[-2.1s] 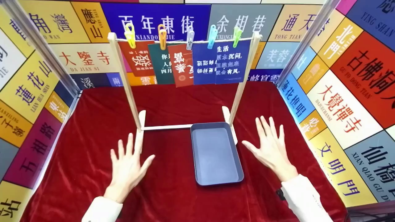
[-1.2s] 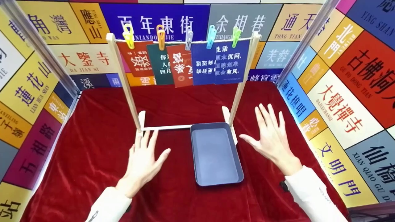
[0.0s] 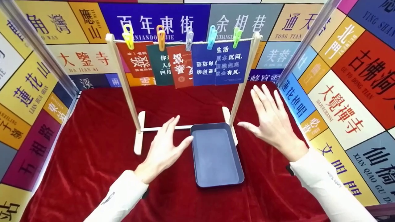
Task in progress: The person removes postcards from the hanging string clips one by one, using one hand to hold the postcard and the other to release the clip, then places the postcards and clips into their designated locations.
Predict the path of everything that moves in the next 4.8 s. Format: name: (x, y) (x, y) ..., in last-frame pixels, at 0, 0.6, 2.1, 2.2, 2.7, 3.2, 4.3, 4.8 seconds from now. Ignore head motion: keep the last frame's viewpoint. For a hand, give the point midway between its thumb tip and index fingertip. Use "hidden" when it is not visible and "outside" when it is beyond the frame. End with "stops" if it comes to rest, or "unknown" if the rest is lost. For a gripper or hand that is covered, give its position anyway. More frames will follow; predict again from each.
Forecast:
left hand: (189, 124) (197, 114) (205, 94) (205, 93) (214, 86) (216, 78) (221, 76) (222, 76)
right hand: (249, 104) (250, 93) (251, 48) (250, 45) (241, 35) (239, 30) stops

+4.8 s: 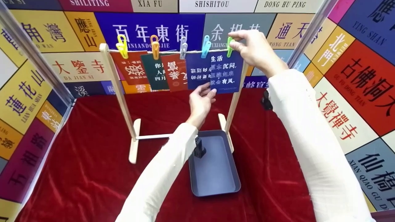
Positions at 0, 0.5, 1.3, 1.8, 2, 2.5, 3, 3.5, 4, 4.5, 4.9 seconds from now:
blue postcard with four lines of text: (225, 72) (227, 74) (227, 79) (225, 81) (223, 80) (222, 83) (219, 89) (215, 93) (206, 93) (199, 100) (191, 105)
green clip: (230, 47) (230, 48) (234, 44) (238, 37) (238, 38) (239, 38) (239, 41) (233, 48) (228, 58) (224, 66) (221, 72)
left hand: (217, 84) (219, 86) (220, 92) (218, 94) (216, 95) (214, 97) (210, 102) (208, 106) (199, 107) (191, 113) (184, 118)
right hand: (233, 36) (233, 38) (238, 35) (244, 28) (245, 29) (245, 31) (245, 36) (242, 45) (236, 54) (233, 62) (229, 68)

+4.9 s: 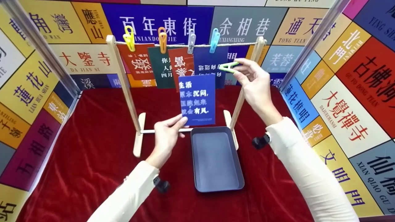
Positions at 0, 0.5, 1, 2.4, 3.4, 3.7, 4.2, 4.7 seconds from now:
blue postcard with four lines of text: (197, 100) (193, 108) (186, 113) (178, 135) (173, 154) (172, 158) (173, 166) (173, 167)
green clip: (229, 67) (225, 78) (224, 85) (217, 107) (214, 124) (213, 128) (212, 136) (211, 138)
left hand: (189, 113) (185, 120) (180, 126) (173, 146) (168, 163) (167, 166) (169, 173) (168, 174)
right hand: (237, 64) (233, 74) (231, 82) (224, 104) (222, 121) (220, 125) (220, 132) (219, 134)

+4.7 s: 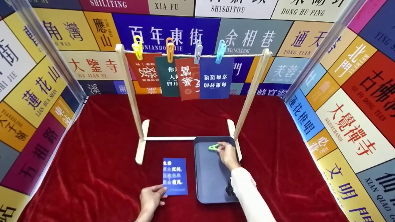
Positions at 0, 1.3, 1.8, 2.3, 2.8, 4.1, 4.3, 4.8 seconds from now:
left hand: (170, 183) (168, 183) (170, 173) (175, 164) (179, 155) (199, 124) (201, 119) (205, 110)
right hand: (222, 143) (223, 144) (221, 139) (225, 134) (230, 132) (232, 110) (230, 105) (234, 88)

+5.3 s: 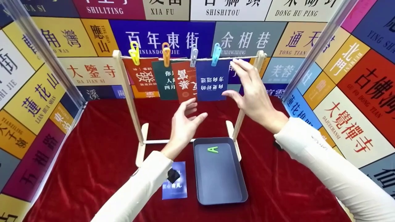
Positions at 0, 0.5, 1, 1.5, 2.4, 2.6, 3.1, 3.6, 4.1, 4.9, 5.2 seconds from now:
blue postcard with two lines of text: (212, 80) (212, 80) (212, 80) (212, 80) (212, 81) (212, 82) (213, 83) (212, 88) (208, 100) (204, 110) (201, 115)
light blue clip: (216, 54) (216, 54) (216, 54) (216, 54) (216, 55) (216, 55) (216, 56) (218, 47) (226, 43) (220, 69) (218, 79)
left hand: (205, 103) (207, 96) (206, 93) (205, 93) (207, 93) (208, 94) (208, 95) (206, 100) (203, 110) (198, 121) (195, 124)
right hand: (231, 75) (226, 58) (219, 49) (217, 45) (217, 45) (217, 45) (219, 46) (222, 36) (233, 35) (230, 66) (229, 75)

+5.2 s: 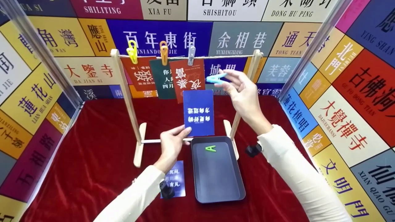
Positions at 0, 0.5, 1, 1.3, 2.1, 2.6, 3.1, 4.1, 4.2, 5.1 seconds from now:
blue postcard with two lines of text: (199, 113) (191, 115) (188, 122) (189, 127) (182, 144) (180, 154) (176, 163) (173, 171) (173, 172) (172, 177)
light blue clip: (215, 78) (214, 89) (214, 102) (214, 112) (213, 126) (213, 133) (213, 139) (209, 152) (210, 153) (211, 156)
left hand: (193, 123) (186, 127) (183, 132) (184, 137) (177, 153) (174, 162) (172, 170) (170, 178) (170, 179) (168, 182)
right hand: (226, 74) (223, 87) (222, 100) (222, 110) (221, 123) (221, 130) (221, 136) (217, 149) stops

